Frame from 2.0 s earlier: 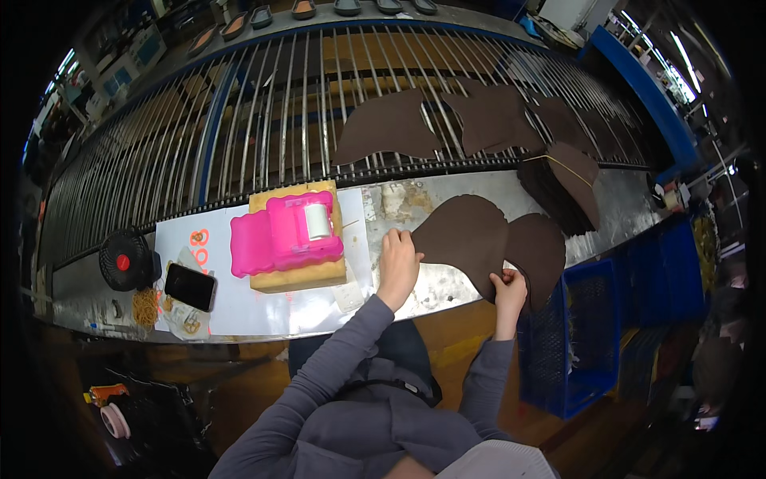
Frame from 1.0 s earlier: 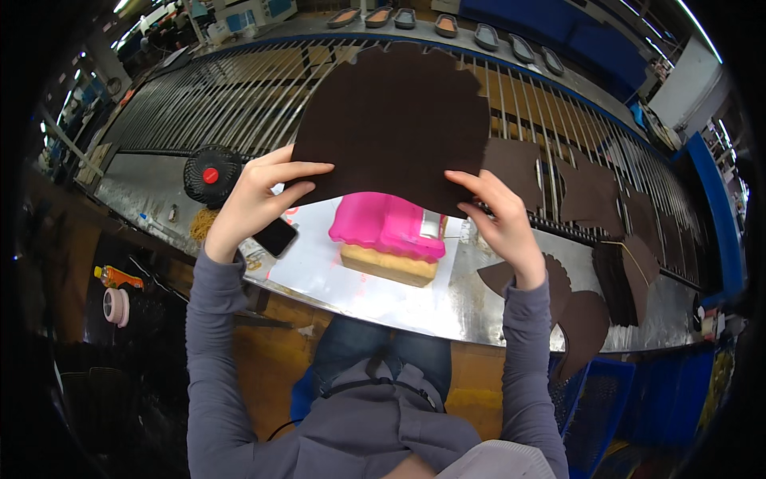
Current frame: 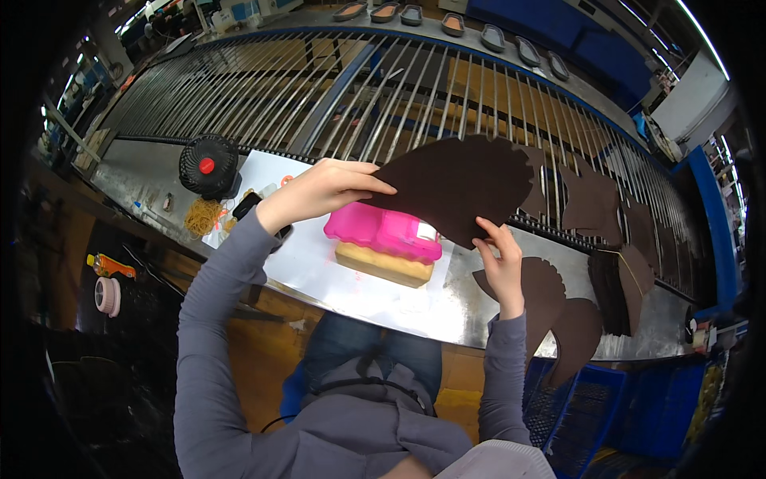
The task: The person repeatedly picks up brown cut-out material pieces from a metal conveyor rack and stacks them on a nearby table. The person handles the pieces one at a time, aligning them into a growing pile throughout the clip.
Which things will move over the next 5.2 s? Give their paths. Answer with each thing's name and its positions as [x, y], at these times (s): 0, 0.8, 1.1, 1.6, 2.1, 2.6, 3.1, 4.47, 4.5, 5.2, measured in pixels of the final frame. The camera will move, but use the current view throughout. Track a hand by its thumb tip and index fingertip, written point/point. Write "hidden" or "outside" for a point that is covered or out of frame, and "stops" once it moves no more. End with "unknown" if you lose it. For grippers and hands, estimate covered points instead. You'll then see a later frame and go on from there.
brown scalloped cut-out piece: [461, 186] [583, 233] [552, 152] [515, 107] [532, 145] [542, 153] stops
brown scalloped cut-out piece: [541, 293] [541, 293] [541, 293] [541, 293] [541, 293] [546, 283] [554, 299] [434, 173] [444, 172] [565, 239]
left hand: [366, 198]/[391, 188] [496, 198]/[519, 209] [497, 122]/[515, 129] [366, 97]/[379, 90] [326, 189]/[340, 179] [461, 327]/[475, 319] [510, 296]/[524, 284] [340, 203]/[359, 193] [349, 202]/[369, 193] [466, 228]/[489, 235]
right hand: [477, 242]/[477, 218] [583, 277]/[612, 253] [578, 196]/[580, 177] [518, 140]/[521, 134] [534, 174]/[543, 175] [522, 342]/[542, 342] [533, 331]/[545, 327] [469, 235]/[465, 219] [472, 237]/[470, 222] [546, 303]/[549, 293]

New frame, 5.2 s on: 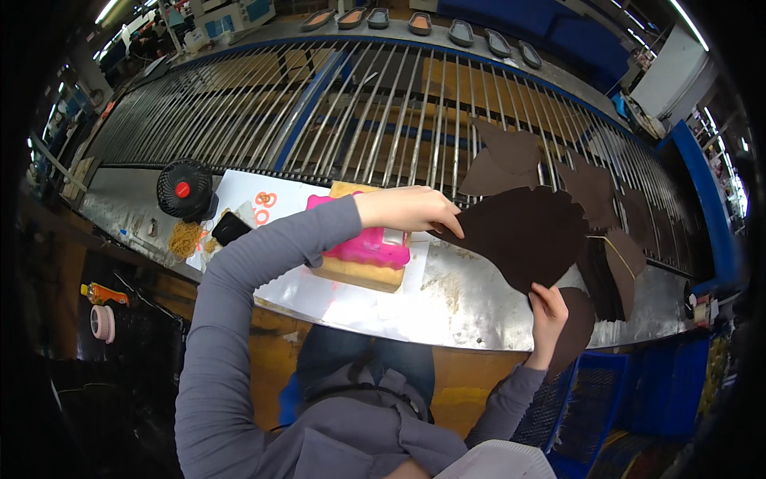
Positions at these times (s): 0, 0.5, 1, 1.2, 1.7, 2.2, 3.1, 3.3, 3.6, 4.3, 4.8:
brown scalloped cut-out piece: [527, 234] [508, 137] [485, 151] [508, 155] stops
brown scalloped cut-out piece: [577, 321] [577, 321] [577, 321] [577, 321] [561, 323] [576, 314] [330, 140] [324, 144] [354, 154] [479, 218] [544, 200]
left hand: [437, 229]/[462, 234] [418, 106]/[436, 95] [278, 206]/[287, 193] [285, 218]/[293, 203] [298, 232]/[308, 220] [295, 256]/[304, 244] [265, 205]/[284, 183] [262, 209]/[283, 188] [283, 213]/[304, 196] [388, 218]/[421, 220] [482, 197]/[504, 193]
right hand: [531, 297]/[532, 286] [530, 174]/[534, 157] [495, 168]/[499, 161] [514, 189]/[521, 182] [556, 357]/[567, 364] [577, 349]/[590, 341] [405, 211]/[394, 192] [397, 215]/[385, 199] [415, 220]/[407, 206] [472, 269]/[474, 260] [601, 255]/[595, 241]

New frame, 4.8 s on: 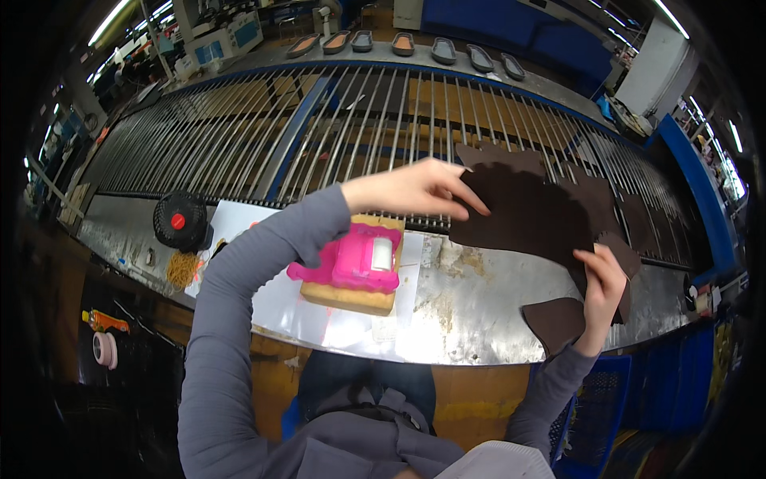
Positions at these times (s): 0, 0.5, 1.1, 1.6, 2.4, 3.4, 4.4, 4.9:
brown scalloped cut-out piece: [527, 216] [434, 141] [417, 164] [433, 169] stops
brown scalloped cut-out piece: [555, 321] [555, 321] [555, 321] [566, 317] [533, 307] [527, 307] [324, 167] [311, 181]
left hand: [463, 219]/[485, 213] [387, 143]/[406, 128] [384, 168]/[394, 159] [336, 157]/[344, 151] [334, 288]/[353, 280] [480, 313]/[490, 299] [251, 241]/[269, 214] [251, 243]/[265, 220]
right hand: [588, 264]/[582, 251] [509, 151]/[499, 137] [561, 368]/[577, 364] [556, 362]/[572, 369] [539, 343]/[552, 334] [531, 341]/[548, 334] [404, 239]/[394, 224] [388, 241]/[378, 231]

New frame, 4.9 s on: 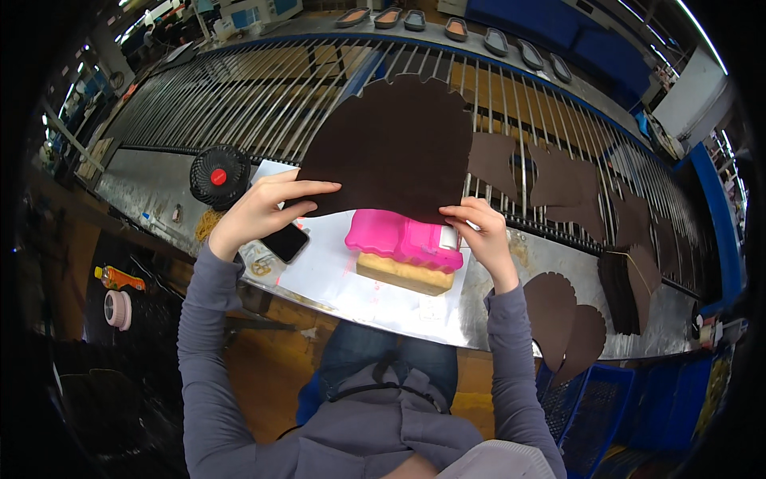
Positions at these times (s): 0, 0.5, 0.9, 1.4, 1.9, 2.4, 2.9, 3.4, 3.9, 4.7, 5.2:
brown scalloped cut-out piece: [395, 148] [474, 190] [526, 225] [559, 177] [485, 166] [501, 168] stops
brown scalloped cut-out piece: [549, 307] [549, 307] [549, 307] [549, 307] [549, 307] [540, 312] [561, 295] [481, 154] [398, 155] [507, 221] [584, 240]
left hand: [315, 205]/[337, 182] [379, 216]/[412, 205] [425, 221]/[472, 224] [493, 179]/[508, 177] [442, 170]/[448, 168] [373, 171]/[383, 165] [425, 292]/[445, 282] [370, 193]/[392, 174] [302, 207]/[322, 187] [429, 220]/[457, 217] [509, 239]/[535, 238]
right hand: [452, 220]/[445, 209] [487, 246]/[487, 237] [513, 269]/[515, 262] [581, 245]/[583, 229] [512, 202]/[512, 193] [555, 337]/[573, 328] [573, 343]/[579, 329] [519, 240]/[515, 206] [447, 221]/[439, 197] [494, 262]/[500, 247] [572, 300]/[580, 281]

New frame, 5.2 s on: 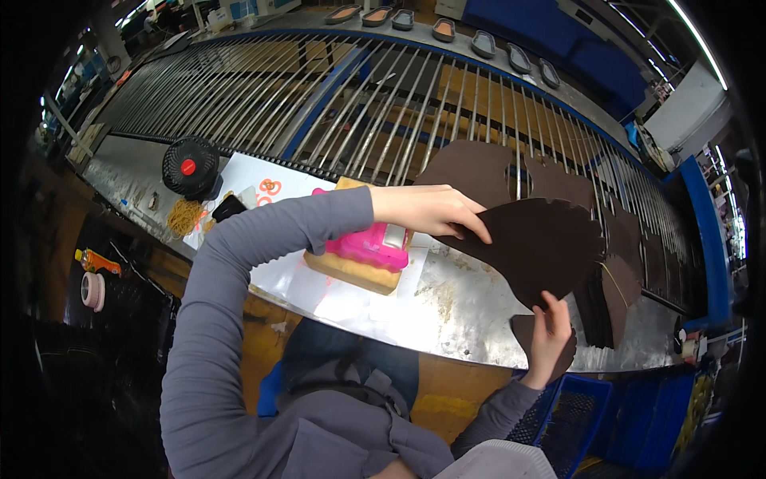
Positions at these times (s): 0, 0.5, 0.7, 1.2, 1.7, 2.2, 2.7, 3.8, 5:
brown scalloped cut-out piece: [539, 245] [513, 154] [484, 109] [491, 148] [503, 157] stops
brown scalloped cut-out piece: [533, 339] [533, 339] [533, 339] [533, 339] [543, 347] [573, 305] [439, 134] [350, 140] [483, 222]
left hand: [463, 241]/[491, 242] [459, 127]/[486, 127] [357, 95]/[376, 82] [254, 170]/[263, 156] [296, 257]/[299, 252] [359, 293]/[377, 281] [352, 201]/[345, 117] [246, 202]/[278, 176] [357, 207]/[405, 210]
right hand: [537, 310]/[545, 291] [545, 170]/[544, 157] [508, 144]/[510, 133] [500, 174]/[501, 169] [557, 364]/[572, 372] [572, 358]/[585, 343] [512, 212]/[536, 181] [405, 222]/[392, 191] [469, 274]/[474, 255]

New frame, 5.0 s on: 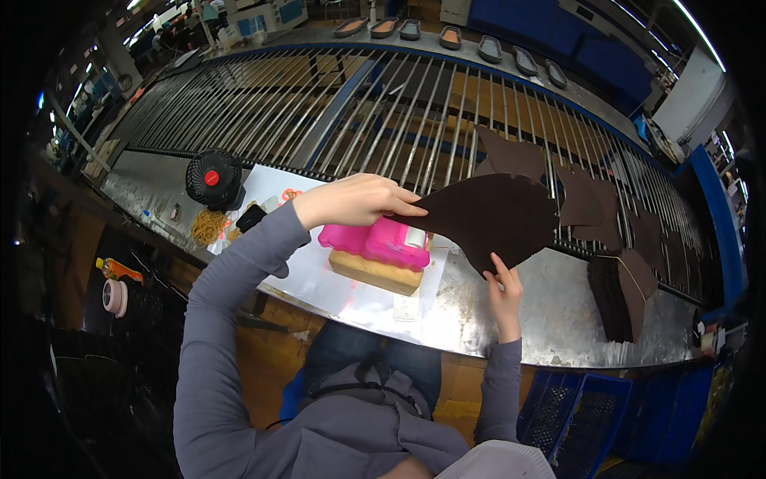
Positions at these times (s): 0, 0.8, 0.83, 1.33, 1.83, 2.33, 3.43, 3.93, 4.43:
brown scalloped cut-out piece: [497, 218] [524, 240] [524, 240] [561, 248] [518, 160] [491, 155] [503, 168] stops
rubber-banded bundle of brown pieces: [621, 293] [621, 293] [621, 293] [621, 293] [621, 293] [621, 293] [625, 294] [605, 298] [519, 328]
left hand: [376, 211]/[423, 212] [430, 231]/[462, 233] [431, 233]/[462, 234] [484, 220]/[530, 230] [421, 128]/[444, 111] [262, 193]/[267, 173] [444, 358]/[466, 358] [507, 332]/[508, 334] [475, 319]/[493, 328]
right hand: [487, 273]/[491, 254] [516, 291]/[522, 273] [516, 293]/[522, 274] [590, 297]/[593, 263] [545, 174]/[552, 150] [499, 171]/[509, 157] [597, 262]/[599, 257] [563, 313]/[566, 321] [550, 354]/[572, 329]

